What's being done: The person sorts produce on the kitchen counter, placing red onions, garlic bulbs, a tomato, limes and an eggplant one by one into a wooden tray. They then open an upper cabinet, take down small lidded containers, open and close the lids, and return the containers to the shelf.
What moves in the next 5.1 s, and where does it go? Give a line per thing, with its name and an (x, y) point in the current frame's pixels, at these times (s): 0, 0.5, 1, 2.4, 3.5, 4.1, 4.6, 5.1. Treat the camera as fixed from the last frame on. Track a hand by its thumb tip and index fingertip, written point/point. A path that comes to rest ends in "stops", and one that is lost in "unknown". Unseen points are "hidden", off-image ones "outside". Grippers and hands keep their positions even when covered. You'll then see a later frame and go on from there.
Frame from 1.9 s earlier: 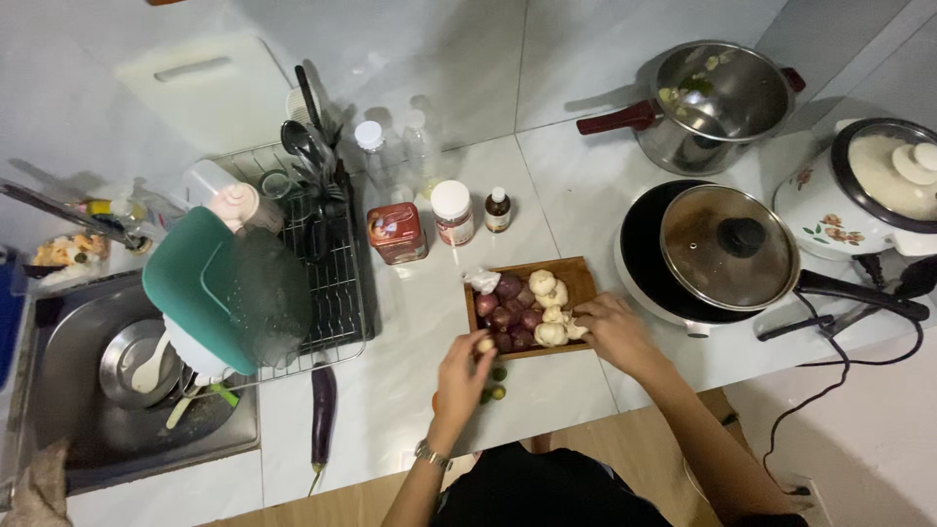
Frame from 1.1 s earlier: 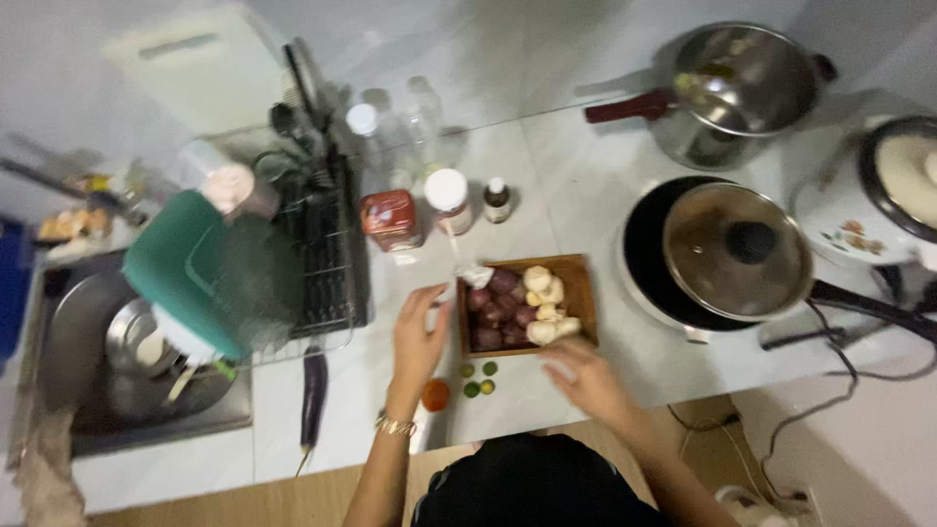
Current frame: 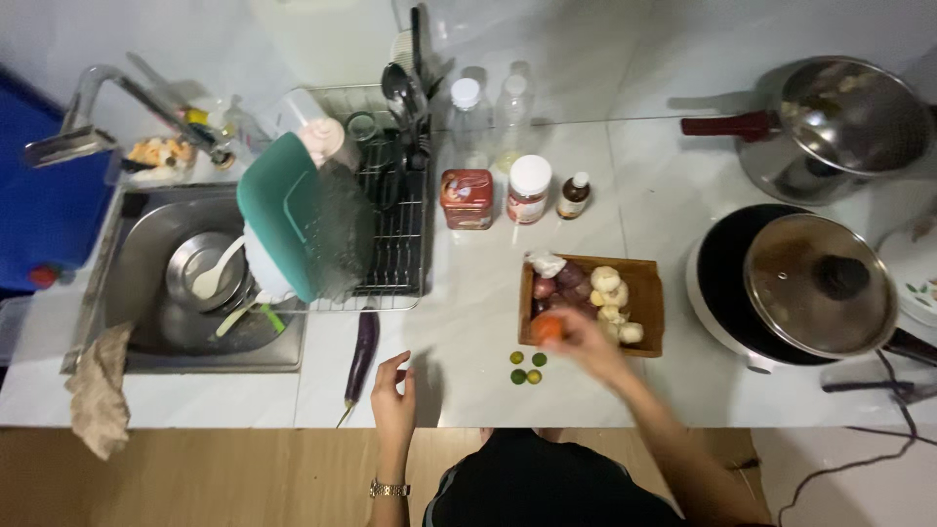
red tomato: (548, 329) (592, 298) (517, 278) stops
bunch of small green limes: (527, 367) (527, 367) (527, 367) (528, 376) (593, 323) (500, 305) stops
wooden tray: (591, 303) (591, 303) (591, 303) (591, 303) (591, 303) (594, 298) (574, 296) (520, 289)
left hand: (410, 369)/(406, 353) (432, 358)/(430, 341) (432, 361)/(430, 345) (531, 383)/(530, 363) (579, 323)/(584, 302) (544, 318)/(519, 290) (519, 312)/(506, 284) (467, 306)/(455, 283)
right hand: (546, 347)/(548, 318) (594, 298)/(601, 290) (599, 335)/(597, 323) (536, 386)/(535, 372) (632, 335)/(627, 325) (641, 325)/(663, 307) (623, 317)/(630, 297) (569, 312)/(573, 293)

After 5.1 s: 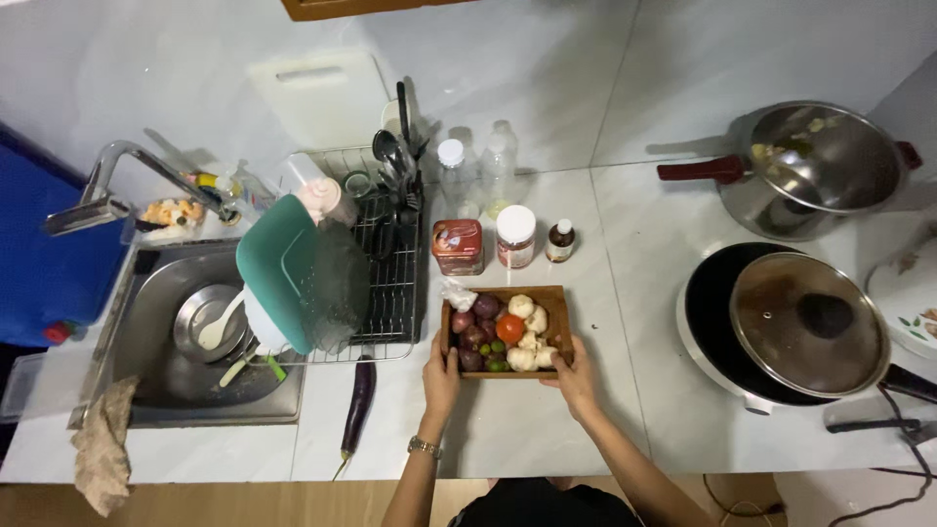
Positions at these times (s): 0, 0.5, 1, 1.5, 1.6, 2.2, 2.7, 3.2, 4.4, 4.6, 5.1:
long purple eggplant: (359, 405) (359, 405) (359, 405) (359, 405) (359, 405) (357, 405) (430, 408) (510, 289) (536, 310) (537, 309) (541, 302)
left hand: (453, 350)/(442, 327) (444, 339)/(433, 320) (446, 338)/(435, 319) (444, 338)/(432, 319) (444, 339)/(433, 318) (383, 407)/(371, 392) (427, 439)/(414, 420) (485, 300)/(498, 278) (520, 284)/(529, 265) (527, 284)/(524, 271) (513, 297)/(516, 285)
right hand: (554, 354)/(559, 336) (543, 343)/(551, 328) (545, 340)/(553, 326) (545, 342)/(553, 327) (545, 341)/(554, 326) (561, 352)/(573, 340) (591, 371)/(589, 362) (602, 377)/(596, 368) (593, 387)/(584, 383) (592, 386)/(582, 381) (602, 394)/(597, 389)

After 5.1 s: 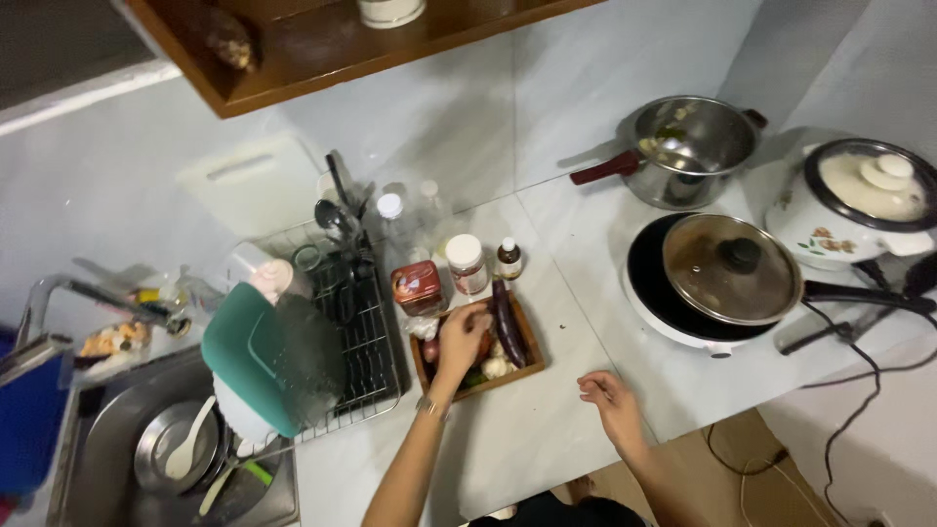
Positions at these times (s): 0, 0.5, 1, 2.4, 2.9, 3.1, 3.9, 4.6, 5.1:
small white sauce bowl: hidden hidden hidden outside outside outside outside outside (657, 179)
left hand: (483, 318)/(482, 306) (511, 343)/(516, 335) (632, 298)/(633, 291) outside outside outside outside (789, 22)/(751, 8) (624, 198)/(613, 186)
right hand: (587, 385)/(582, 381) (620, 378)/(617, 367) (773, 317)/(768, 308) outside outside outside outside (844, 48)/outside (790, 141)/(755, 121)

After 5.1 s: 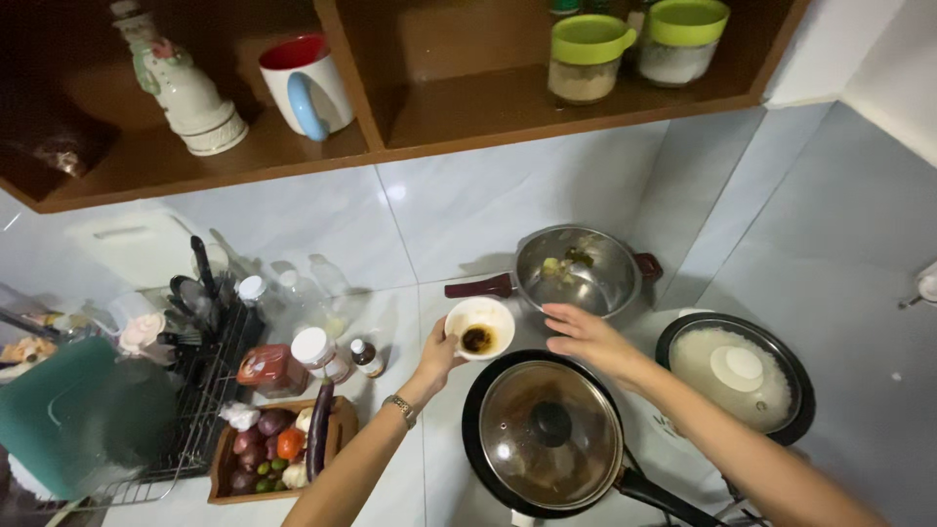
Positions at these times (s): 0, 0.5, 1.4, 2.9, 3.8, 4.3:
small white sauce bowl: (479, 328) (476, 330) (493, 285) stops
left hand: (455, 335)/(456, 317) (459, 330)/(458, 316) (477, 299)/(475, 290) (394, 446)/(407, 440) (504, 318)/(516, 316) (474, 328)/(484, 318)
right hand: (552, 345)/(544, 307) (611, 338)/(595, 322) (603, 413)/(592, 396) (570, 444)/(576, 416) (641, 244)/(669, 198) (565, 60)/outside

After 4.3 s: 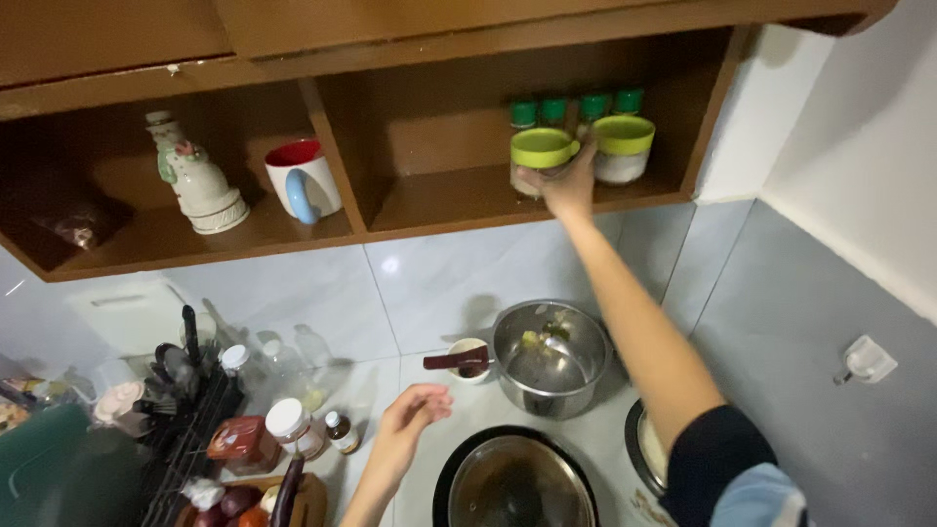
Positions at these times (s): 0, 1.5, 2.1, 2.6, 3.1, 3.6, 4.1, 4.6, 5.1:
glass jar of tan powder: (536, 176) outside outside outside outside outside outside outside outside
lime green jar lid: (542, 146) (432, 515) outside outside outside outside outside outside outside
left hand: (434, 403)/(445, 393) (411, 489)/(468, 497) outside outside outside outside outside outside outside
right hand: (518, 169)/(593, 121) outside/(486, 447) outside outside outside outside outside outside outside

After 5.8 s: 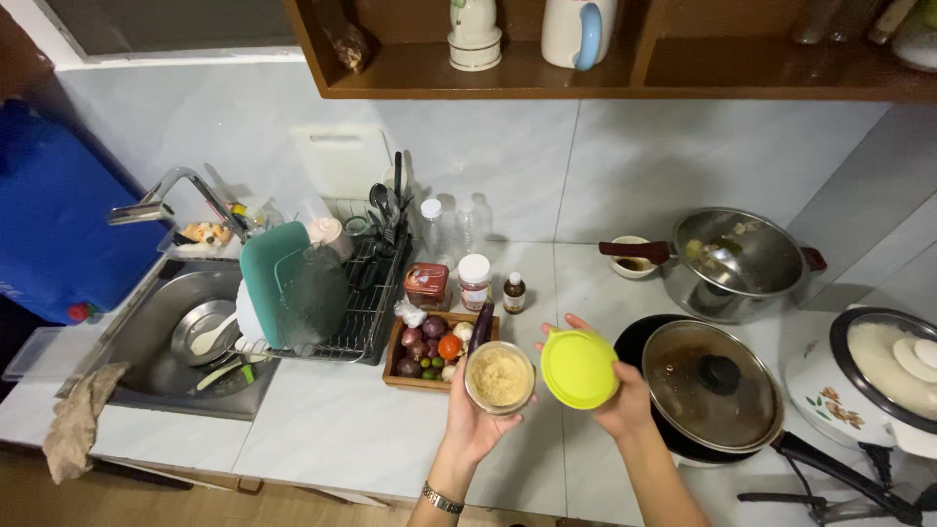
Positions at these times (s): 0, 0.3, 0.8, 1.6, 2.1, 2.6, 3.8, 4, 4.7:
glass jar of tan powder: (499, 378) (479, 381) (465, 380) (500, 384) (508, 414) (518, 426) (515, 450) (509, 447) (428, 440)
lime green jar lid: (580, 367) (621, 369) (648, 366) (574, 355) (527, 387) (528, 404) (522, 427) (515, 428) (426, 430)
left hand: (462, 357)/(513, 355) (445, 363)/(494, 358) (434, 363)/(486, 357) (459, 365)/(509, 363) (481, 369)/(536, 379) (494, 371)/(553, 394) (494, 419)/(541, 413) (490, 424)/(533, 412) (389, 426)/(412, 417)
right hand: (617, 363)/(566, 319) (667, 364)/(601, 333) (699, 366)/(626, 330) (582, 380)/(570, 312) (552, 434)/(487, 366) (561, 448)/(486, 408) (512, 471)/(476, 409) (502, 472)/(476, 405) (419, 468)/(437, 402)

